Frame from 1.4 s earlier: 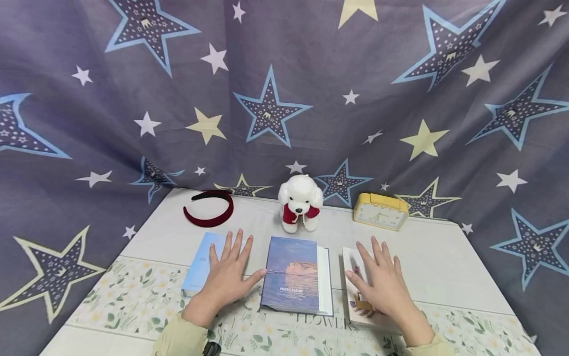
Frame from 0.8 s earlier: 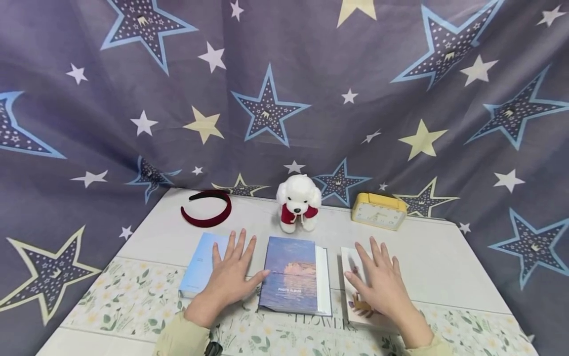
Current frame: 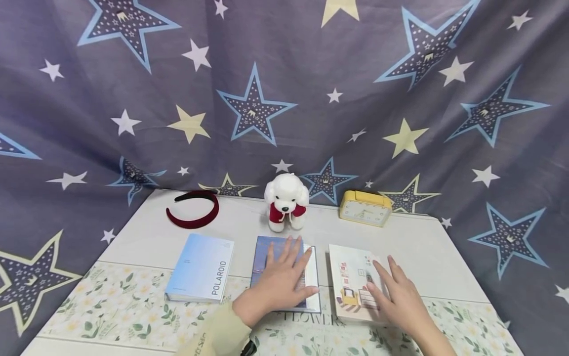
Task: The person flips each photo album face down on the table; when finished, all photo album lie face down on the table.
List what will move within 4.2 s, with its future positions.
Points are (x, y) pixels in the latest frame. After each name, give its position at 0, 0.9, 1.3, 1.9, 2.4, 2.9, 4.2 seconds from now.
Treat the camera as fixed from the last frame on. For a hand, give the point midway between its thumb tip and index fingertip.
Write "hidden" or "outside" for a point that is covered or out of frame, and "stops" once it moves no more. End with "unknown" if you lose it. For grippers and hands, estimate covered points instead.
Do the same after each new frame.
left hand: (308, 266) (356, 293) (354, 299) (352, 300) (351, 298) (356, 291) (353, 271)
right hand: (364, 271) (375, 288) (376, 282) (392, 274) (403, 272) (404, 271) (357, 273)

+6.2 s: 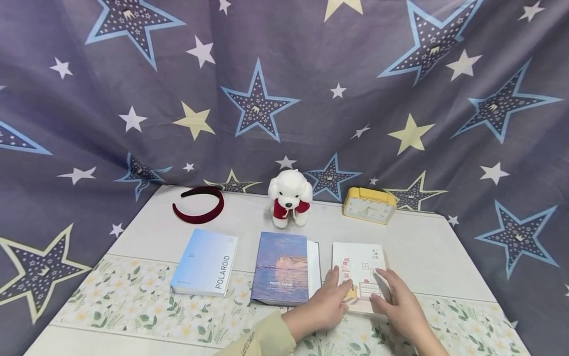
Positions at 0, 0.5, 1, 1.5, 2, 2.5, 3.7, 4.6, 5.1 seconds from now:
purple seascape photo album: (285, 268) (285, 268) (285, 268) (288, 270) (287, 268) (286, 267) (279, 258) (276, 257) (281, 256)
left hand: (345, 292) (326, 288) (285, 268) (280, 269) (280, 271) (282, 269) (280, 257) (258, 247) (254, 250)
right hand: (367, 280) (343, 273) (316, 273) (304, 272) (312, 266) (321, 259) (300, 255) (285, 271) (298, 267)

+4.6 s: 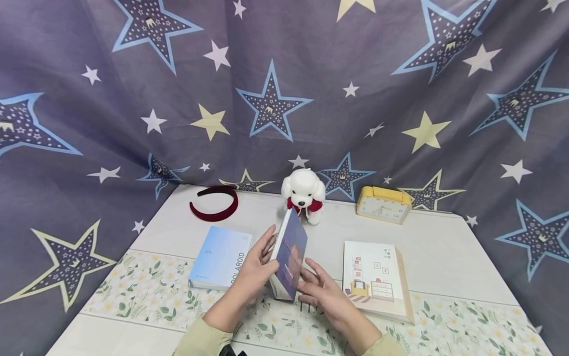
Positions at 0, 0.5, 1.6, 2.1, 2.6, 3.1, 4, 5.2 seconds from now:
purple seascape photo album: (289, 254) (294, 253) (301, 262) stops
left hand: (271, 244) (268, 247) (277, 265) (279, 267) (271, 260) (229, 248) (216, 256) (214, 254)
right hand: (298, 268) (311, 265) (314, 273) (311, 273) (297, 268) (272, 270) (230, 275) (250, 256)

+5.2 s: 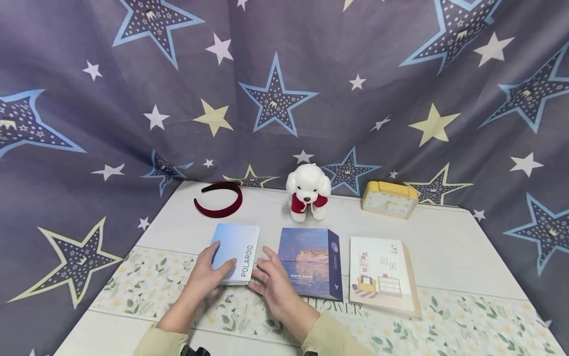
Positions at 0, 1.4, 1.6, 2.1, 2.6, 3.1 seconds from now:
light blue Polaroid photo album: (232, 254) (245, 249) (241, 247) (240, 249) stops
right hand: (256, 252) (246, 262) (247, 260) (249, 261) (246, 265) (243, 269)

